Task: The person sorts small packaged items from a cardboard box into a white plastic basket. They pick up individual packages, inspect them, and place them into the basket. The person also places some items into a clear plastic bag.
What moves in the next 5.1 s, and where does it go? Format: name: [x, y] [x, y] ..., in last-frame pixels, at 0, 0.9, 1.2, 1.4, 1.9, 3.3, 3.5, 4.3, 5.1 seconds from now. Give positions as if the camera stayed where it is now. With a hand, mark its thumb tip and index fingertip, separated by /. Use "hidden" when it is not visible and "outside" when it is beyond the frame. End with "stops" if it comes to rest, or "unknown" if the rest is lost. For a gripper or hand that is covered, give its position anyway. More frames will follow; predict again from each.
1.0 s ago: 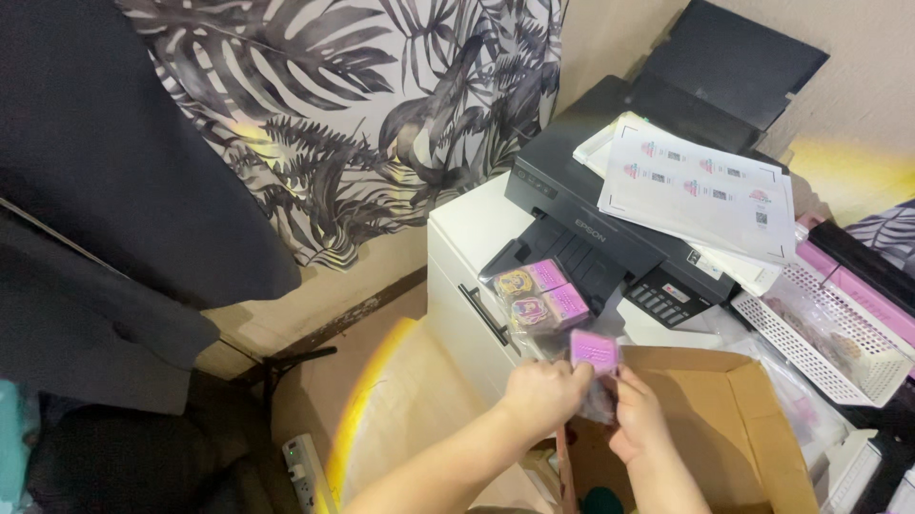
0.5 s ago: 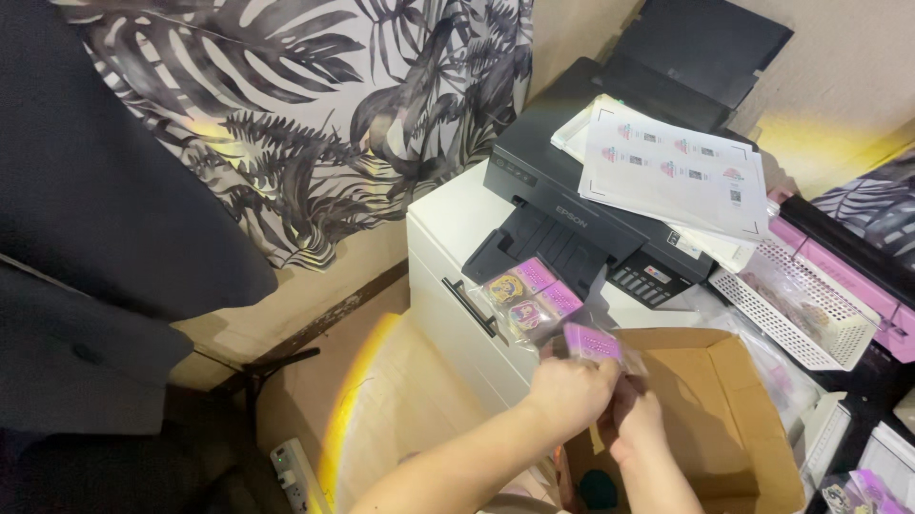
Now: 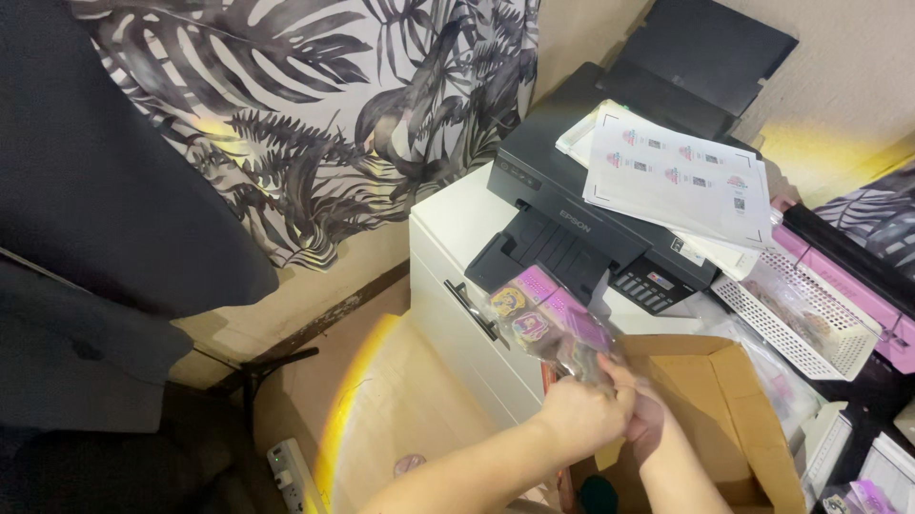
clear plastic bag with pink sticker packs: [550, 326] [555, 340] [567, 327] [577, 335] [582, 333] [559, 428] [561, 460] outside outside
stack of pink-topped packets with blue stickers: [586, 346] [599, 342] [605, 360] [618, 370] [614, 349] [601, 427] [604, 449] [582, 508] outside
left hand: [611, 406]/[609, 367] [666, 408]/[672, 396] [649, 429]/[655, 406] [652, 443]/[673, 431] [667, 435]/[691, 425] [542, 385]/[576, 376] [546, 428]/[563, 412] [482, 491]/[529, 488] outside/[495, 507]
right hand: [598, 366]/[591, 361] [622, 406]/[613, 390] [648, 396]/[633, 382] [634, 389]/[624, 377] [635, 361]/[616, 348] [614, 432]/[585, 394] [613, 459]/[578, 428] [593, 484]/[582, 470] outside

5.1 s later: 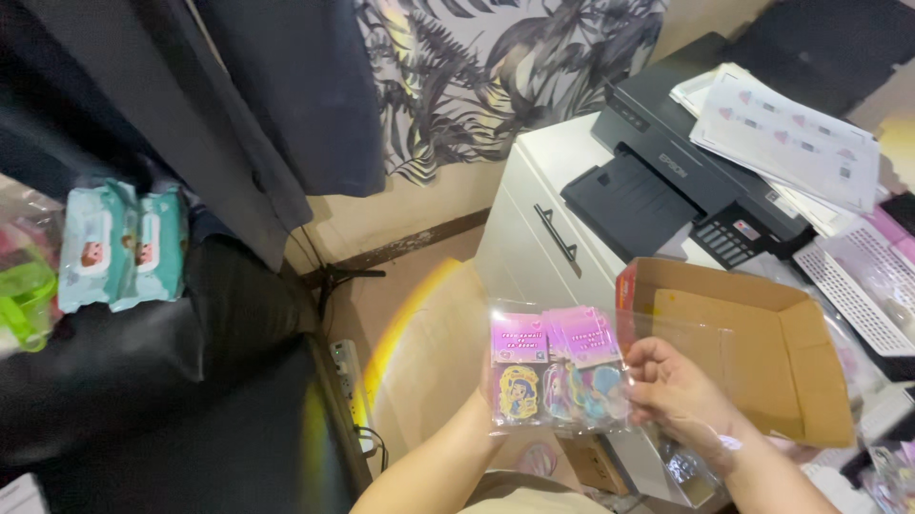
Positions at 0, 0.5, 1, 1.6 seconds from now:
clear plastic bag with pink sticker packs: [575, 371] [650, 388] [737, 389] [718, 350]
stack of pink-topped packets with blue stickers: [590, 366] [647, 383] [728, 382] [716, 344]
left hand: [535, 321]/[586, 320] [635, 344]/[655, 358] [746, 371]/[762, 377] [662, 360]/[713, 318]
right hand: [625, 401]/[629, 375] [688, 437]/[672, 429] [810, 442]/[801, 418] [753, 405]/[735, 373]

